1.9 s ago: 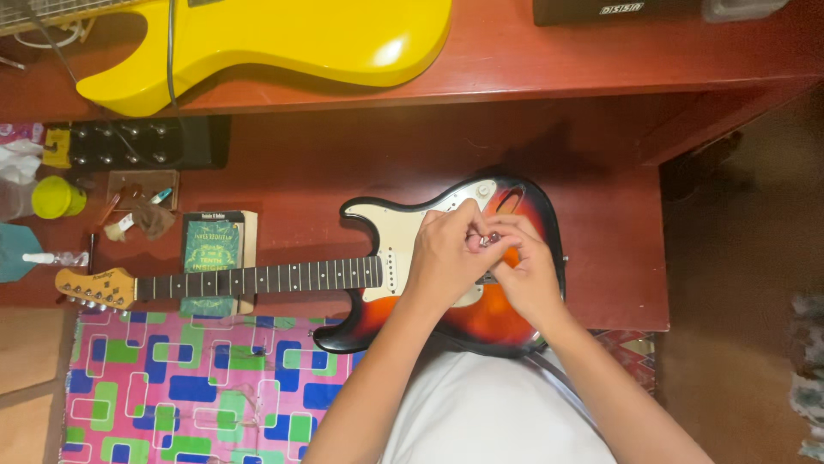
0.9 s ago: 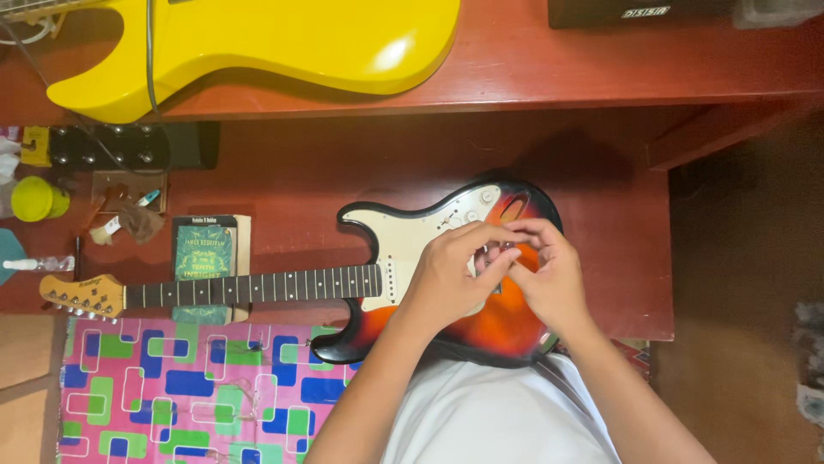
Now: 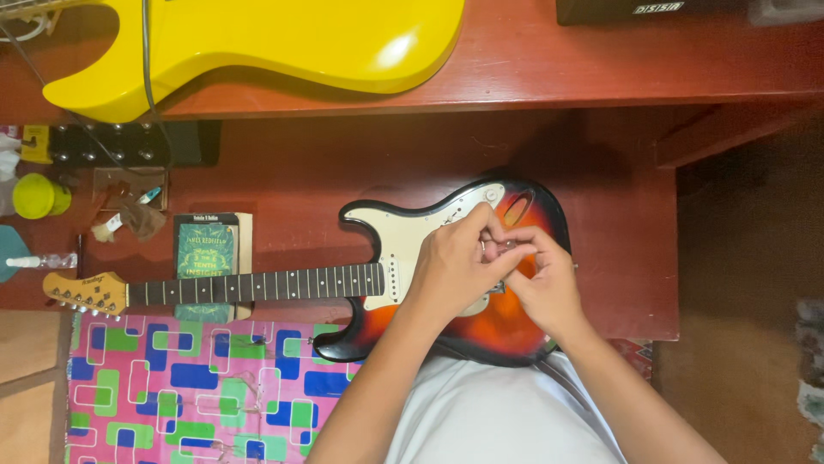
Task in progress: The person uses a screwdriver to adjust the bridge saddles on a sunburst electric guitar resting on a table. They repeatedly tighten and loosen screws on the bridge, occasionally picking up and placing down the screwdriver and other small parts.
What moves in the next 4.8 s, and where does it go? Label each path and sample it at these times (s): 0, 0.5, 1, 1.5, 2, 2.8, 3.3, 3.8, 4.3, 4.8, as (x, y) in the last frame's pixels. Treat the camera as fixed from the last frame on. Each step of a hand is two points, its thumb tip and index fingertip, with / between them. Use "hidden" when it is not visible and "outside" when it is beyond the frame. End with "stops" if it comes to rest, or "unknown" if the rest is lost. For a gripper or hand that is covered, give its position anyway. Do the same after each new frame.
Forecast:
red-handled screwdriver: (506, 245) (509, 246) (507, 247) (512, 242) (506, 239) (520, 239) (514, 233) (518, 225) stops
left hand: (517, 253)/(510, 240) (526, 257)/(520, 224) (521, 256)/(531, 238) (520, 250)/(512, 238) (526, 247)/(521, 218) (537, 250)/(526, 225) (499, 245)/(496, 229) (483, 262)/(487, 256) stops
right hand: (496, 262)/(504, 235) (491, 260)/(495, 249) (505, 259)/(507, 237) (501, 260)/(506, 229) (500, 257)/(501, 236) (510, 252)/(511, 237) (512, 250)/(514, 215) (510, 230)/(504, 208) (522, 230)/(523, 204) (526, 219)/(525, 203)

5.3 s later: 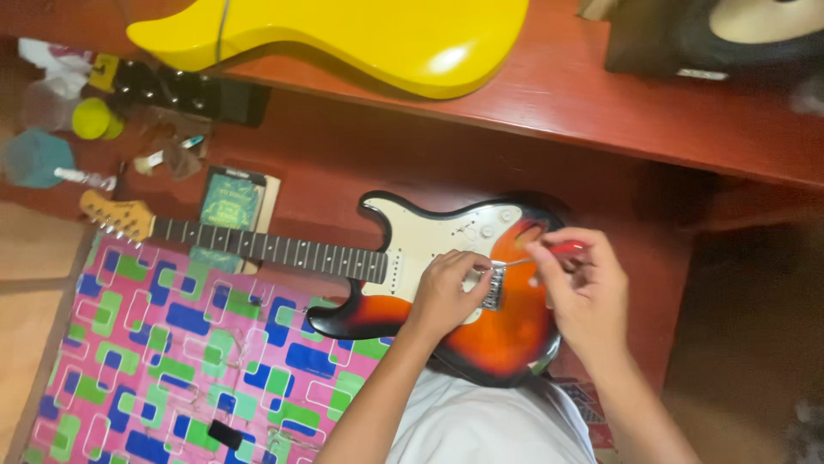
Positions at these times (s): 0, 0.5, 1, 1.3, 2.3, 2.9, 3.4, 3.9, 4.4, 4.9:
red-handled screwdriver: (546, 254) (393, 266) (351, 255) (359, 252) (494, 324) (514, 323) (516, 323) (509, 305) (499, 299) (497, 298)
left hand: (484, 274)/(490, 270) (268, 211)/(277, 204) (223, 174)/(231, 174) (217, 174)/(232, 176) (445, 302)/(451, 292) (475, 299)/(474, 297) (474, 298)/(474, 297) (475, 297)/(478, 293) (496, 308)/(514, 300) (503, 309)/(512, 292)
right hand: (528, 256)/(540, 235) (396, 257)/(387, 255) (355, 251)/(349, 248) (363, 244)/(363, 241) (505, 319)/(501, 314) (515, 314)/(506, 316) (509, 312)/(503, 314) (500, 299)/(497, 288) (500, 307)/(522, 284) (495, 311)/(504, 278)

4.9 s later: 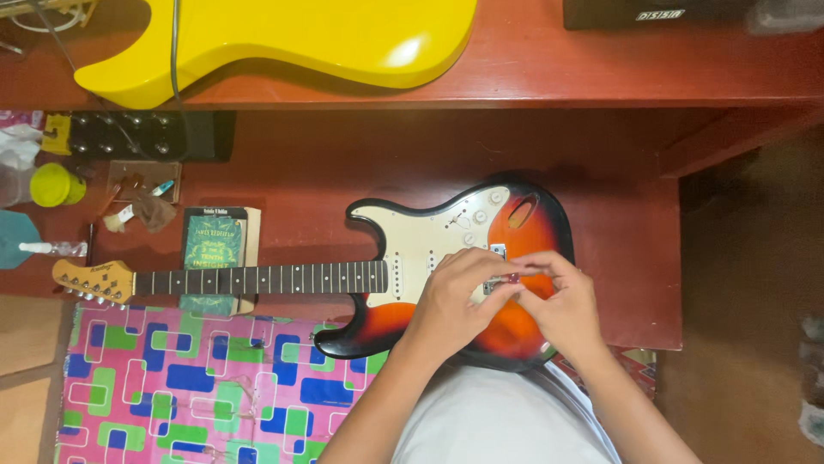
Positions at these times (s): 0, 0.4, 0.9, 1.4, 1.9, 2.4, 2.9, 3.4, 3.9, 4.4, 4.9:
red-handled screwdriver: (510, 277) (510, 276) (507, 271) (505, 268) (505, 261) (500, 274) (504, 276) (509, 273) (514, 272) (510, 270) (505, 267)
left hand: (520, 286)/(526, 266) (522, 285)/(524, 264) (513, 278)/(521, 265) (511, 280)/(513, 265) (510, 273)/(502, 271) (518, 282)/(511, 269) (529, 284)/(502, 275) (524, 281)/(504, 268) (521, 283)/(525, 268) (525, 280)/(524, 265) (522, 276)/(504, 260)
right hand: (509, 292)/(511, 257) (513, 287)/(510, 269) (506, 286)/(504, 263) (502, 281)/(505, 258) (509, 285)/(510, 258) (504, 289)/(493, 268) (498, 286)/(496, 272) (503, 287)/(500, 267) (516, 285)/(508, 254) (512, 288)/(511, 253) (495, 290)/(493, 260)

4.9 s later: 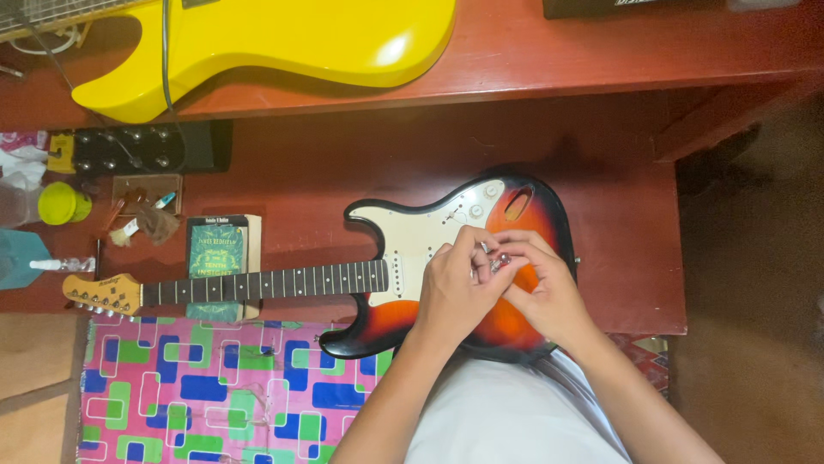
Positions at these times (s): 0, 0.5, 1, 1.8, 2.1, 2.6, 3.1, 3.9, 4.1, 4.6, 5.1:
red-handled screwdriver: (501, 260) (510, 260) (508, 266) (504, 265) (510, 263) (521, 259) (526, 256) (545, 262) (536, 245) (297, 259) (272, 264)
small metal screw: hidden hidden hidden hidden hidden (487, 277) (488, 275) (488, 269) (468, 270) (307, 243) (199, 225)
left hand: (517, 268)/(499, 253) (526, 273)/(514, 249) (529, 275)/(526, 259) (516, 269)/(516, 265) (520, 278)/(494, 260) (483, 285)/(490, 277) (486, 282)/(489, 276) (488, 275)/(488, 273) (463, 274)/(463, 269) (211, 235)/(220, 225) (192, 229)/(207, 224)
right hand: (493, 285)/(489, 255) (506, 282)/(500, 260) (515, 283)/(514, 233) (501, 279)/(497, 248) (502, 274)/(497, 259) (516, 252)/(512, 245) (519, 252)/(523, 241) (551, 266)/(562, 244) (555, 236)/(570, 220) (310, 249)/(322, 236) (281, 256)/(297, 243)

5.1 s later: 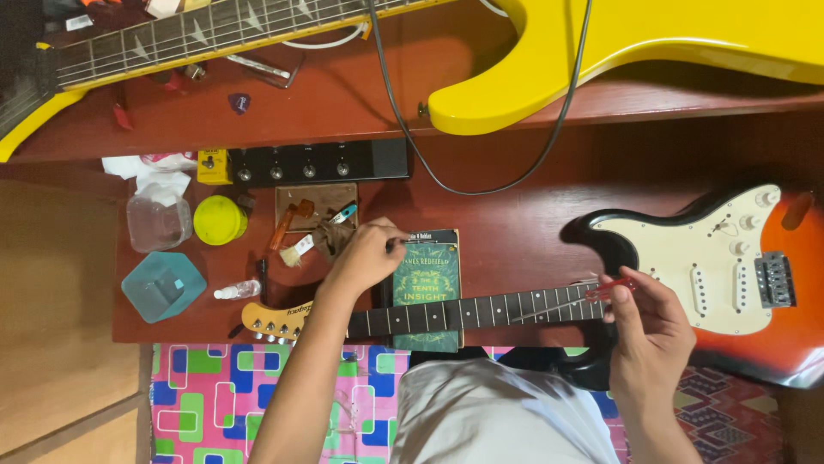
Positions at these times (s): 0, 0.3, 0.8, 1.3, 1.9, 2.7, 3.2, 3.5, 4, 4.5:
red-handled screwdriver: (590, 296) (630, 303) (736, 308) outside outside outside outside outside outside outside
left hand: (398, 247)/(409, 240) (391, 238)/(409, 236) (400, 236)/(417, 232) (738, 302)/(746, 292) (776, 285)/(777, 283) (785, 280)/(788, 279) outside outside outside outside
right hand: (618, 289)/(624, 271) (657, 295)/(666, 277) (794, 317)/(798, 304) outside outside outside outside outside outside outside

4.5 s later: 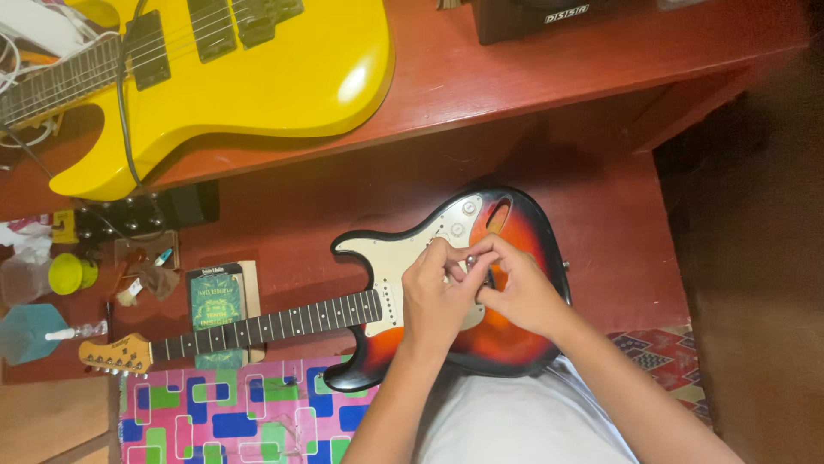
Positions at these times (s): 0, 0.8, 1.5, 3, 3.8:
red-handled screwdriver: (471, 262) (480, 264) (470, 273) stops
left hand: (488, 262)/(467, 262) (485, 278)/(486, 258) (489, 266)/(465, 263) (483, 283)/(482, 266) (484, 286)/(486, 270)
right hand: (468, 295)/(461, 255) (476, 279)/(471, 263) (467, 293)/(461, 265) (480, 292)/(475, 267) (480, 290)/(475, 273)

